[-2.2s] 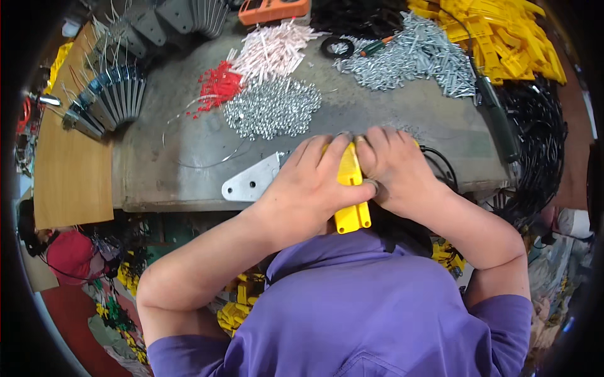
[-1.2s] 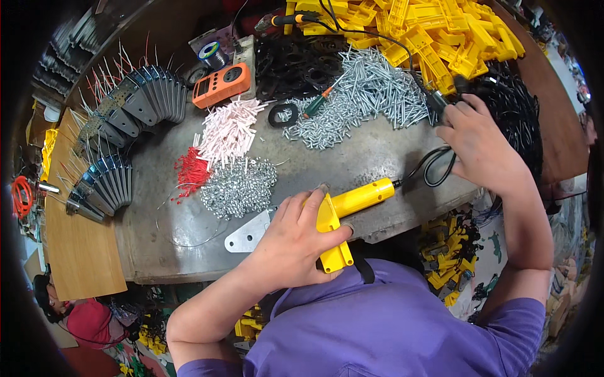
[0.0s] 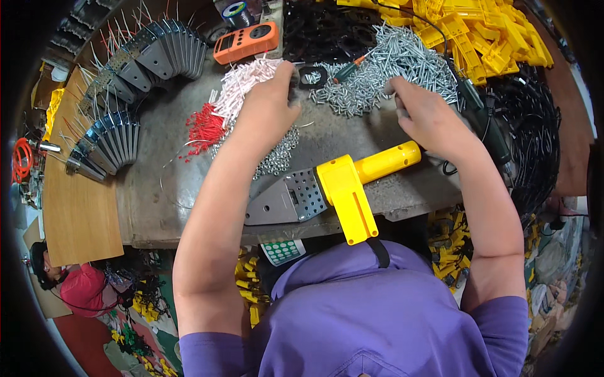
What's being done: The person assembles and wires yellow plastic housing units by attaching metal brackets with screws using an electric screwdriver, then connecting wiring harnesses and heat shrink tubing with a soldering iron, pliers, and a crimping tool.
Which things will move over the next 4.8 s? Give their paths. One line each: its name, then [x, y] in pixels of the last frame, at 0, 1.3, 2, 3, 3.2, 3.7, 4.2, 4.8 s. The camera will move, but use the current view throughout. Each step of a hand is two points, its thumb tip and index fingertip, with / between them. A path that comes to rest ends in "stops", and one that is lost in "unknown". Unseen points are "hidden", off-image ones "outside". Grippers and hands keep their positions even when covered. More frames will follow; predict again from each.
yellow housing unit with metal plate and cord: [338, 181] [338, 181] [338, 181] [371, 176] [336, 176] [338, 174] [357, 212] [343, 187]
long silver screw: hidden hidden hidden hidden hidden hidden [419, 98] [367, 179]
left hand: [293, 108]/[289, 82] [318, 136]/[312, 112] [325, 123]/[318, 94] [372, 184]/[376, 152] [388, 185]/[401, 151] [405, 180]/[407, 157] [407, 149]/[402, 111] [359, 158]/[360, 123]
right hand: [403, 116]/[392, 95] [371, 115]/[358, 95] [403, 149]/[385, 123] [410, 177]/[414, 165] [409, 181]/[414, 170] [442, 122]/[432, 105] [422, 109]/[411, 82] [392, 191]/[389, 181]

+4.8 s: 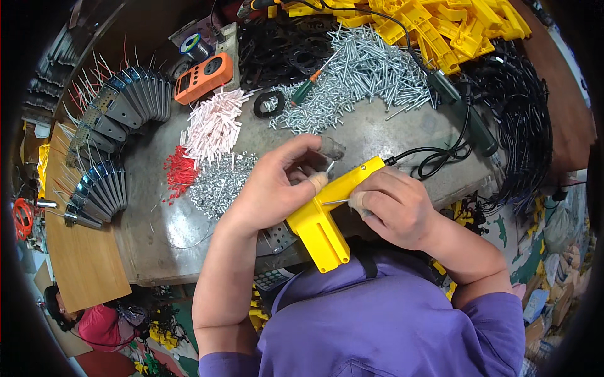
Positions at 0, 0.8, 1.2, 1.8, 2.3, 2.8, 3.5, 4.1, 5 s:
yellow housing unit with metal plate and cord: [310, 215] [313, 210] [314, 212] [312, 218] [319, 202] [319, 203] [319, 194] [330, 175] [330, 174]
dark green electric screwdriver: [467, 116] [467, 116] [467, 116] [536, 120] [480, 149] [460, 141] [431, 73] [467, 250] [408, 335]
black power cord with plug: [438, 160] [448, 157] [410, 151] stops
left hand: [324, 182]/[322, 144] [330, 181]/[338, 149] [335, 178]/[336, 149] [337, 183]/[332, 160] [347, 264]/[343, 228] [348, 259]/[345, 226] [348, 254]/[347, 218] [353, 229]/[352, 191] [349, 231]/[356, 189]
right hand: [364, 209]/[358, 202] [460, 106]/[462, 90] [475, 125]/[479, 99] [522, 141]/[512, 79] [370, 181]/[391, 122] [420, 151]/[384, 103] [377, 127]/[355, 81] [370, 264]/[367, 247] [351, 325]/[345, 280]

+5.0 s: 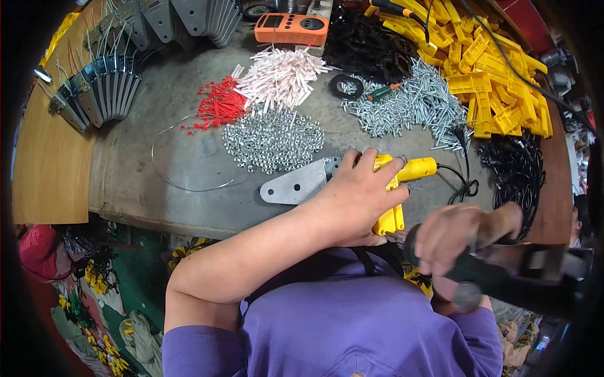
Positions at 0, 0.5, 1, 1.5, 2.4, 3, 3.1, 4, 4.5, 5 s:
yellow housing unit with metal plate and cord: [385, 172] [389, 171] [388, 198] [385, 202] [371, 203] stops
dark green electric screwdriver: [510, 278] [487, 270] [496, 144] [491, 154] [471, 199] [470, 183] stops
left hand: [375, 230]/[402, 194] [383, 230]/[401, 198] [383, 259]/[408, 225] [386, 262]/[405, 225] [344, 232]/[349, 182] [346, 233]/[349, 185] [347, 234]/[349, 185] [292, 171]/[302, 154] [297, 180]/[311, 167] [318, 189]/[328, 172]
right hand: [475, 279]/[476, 244] [439, 245]/[429, 241] [459, 171]/[451, 115] [429, 198]/[412, 145] [497, 195]/[481, 184] [496, 179]/[484, 166] [496, 178]/[482, 164] [494, 180]/[477, 171] stops

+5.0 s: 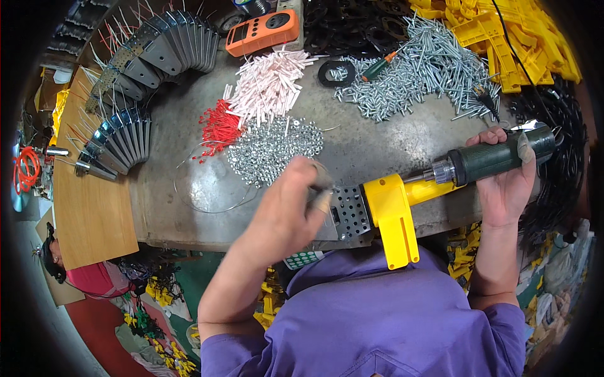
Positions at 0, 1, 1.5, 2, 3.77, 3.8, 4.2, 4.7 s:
dark green electric screwdriver: [495, 156] [495, 158] [496, 156] [496, 157] [498, 178] [498, 177] [494, 169] [496, 158]
left hand: [322, 194]/[322, 178] [343, 224]/[353, 210] [344, 202]/[347, 172] [350, 203]/[352, 189] [327, 221]/[333, 207] [334, 223]/[339, 208] [357, 224]/[359, 200] [368, 219]/[365, 202]
right hand: [527, 145]/[505, 135] [526, 145]/[504, 137] [529, 145]/[507, 135] [529, 146]/[510, 133] [527, 163]/[510, 154] [527, 161]/[509, 153] [522, 158]/[508, 149] [516, 146]/[502, 140]

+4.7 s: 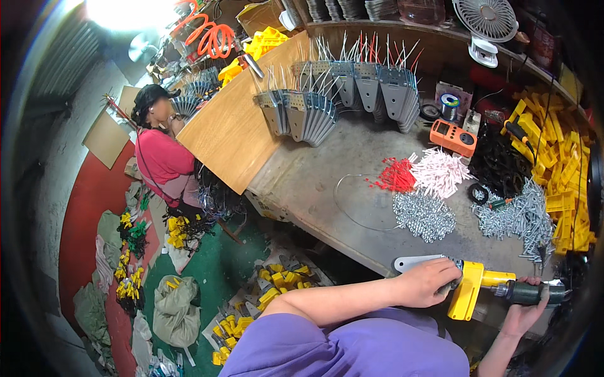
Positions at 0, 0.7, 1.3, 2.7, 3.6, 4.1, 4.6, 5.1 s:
yellow housing unit with metal plate and cord: [469, 277] [465, 275] [467, 277] [447, 273] [427, 219] stops
dark green electric screwdriver: [530, 293] [523, 299] [522, 304] hidden hidden [553, 296] stops
black power cord with plug: [543, 257] [543, 257] [543, 257] [531, 288] [487, 186] [481, 196] stops
left hand: [446, 291]/[455, 277] [439, 288]/[441, 280] [440, 287]/[443, 281] [403, 291]/[407, 263] [386, 249]/[382, 242] [375, 321]/[377, 283] [367, 313]/[356, 291] [365, 315]/[353, 288]
right hand: [545, 288]/[540, 282] [544, 291]/[536, 285] [546, 294]/[538, 290] [547, 234]/[554, 219] [470, 128]/[469, 121] [415, 289]/[414, 269] [383, 316]/[379, 298] [377, 324]/[374, 312]

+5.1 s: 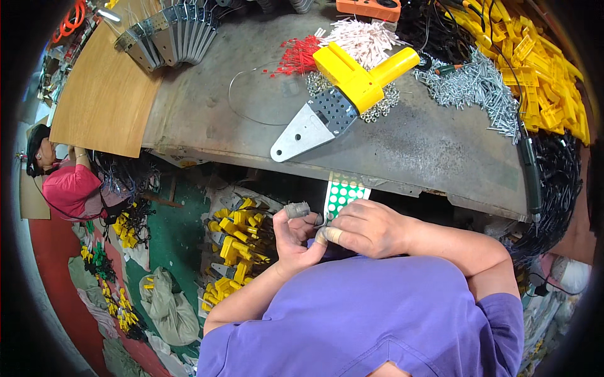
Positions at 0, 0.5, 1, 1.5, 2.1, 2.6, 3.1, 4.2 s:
yellow housing unit with metal plate and cord: [360, 90] [360, 90] [358, 93] [351, 99] [357, 96] [359, 97] [359, 97] hidden
black power cord with plug: [425, 52] [425, 52] [425, 52] [425, 52] [422, 44] [427, 44] [428, 44] [209, 162]
left hand: [325, 236]/[295, 209] [313, 190]/[296, 157] [342, 147]/[328, 115] [341, 149]/[326, 116] [347, 147]/[333, 114] [349, 147]/[338, 114] [348, 147]/[338, 114] [261, 213]/[241, 160]
right hand: [344, 243]/[332, 231] [380, 92]/[375, 67] [362, 73]/[347, 55] [384, 12]/outside outside outside outside [166, 100]/[166, 69]

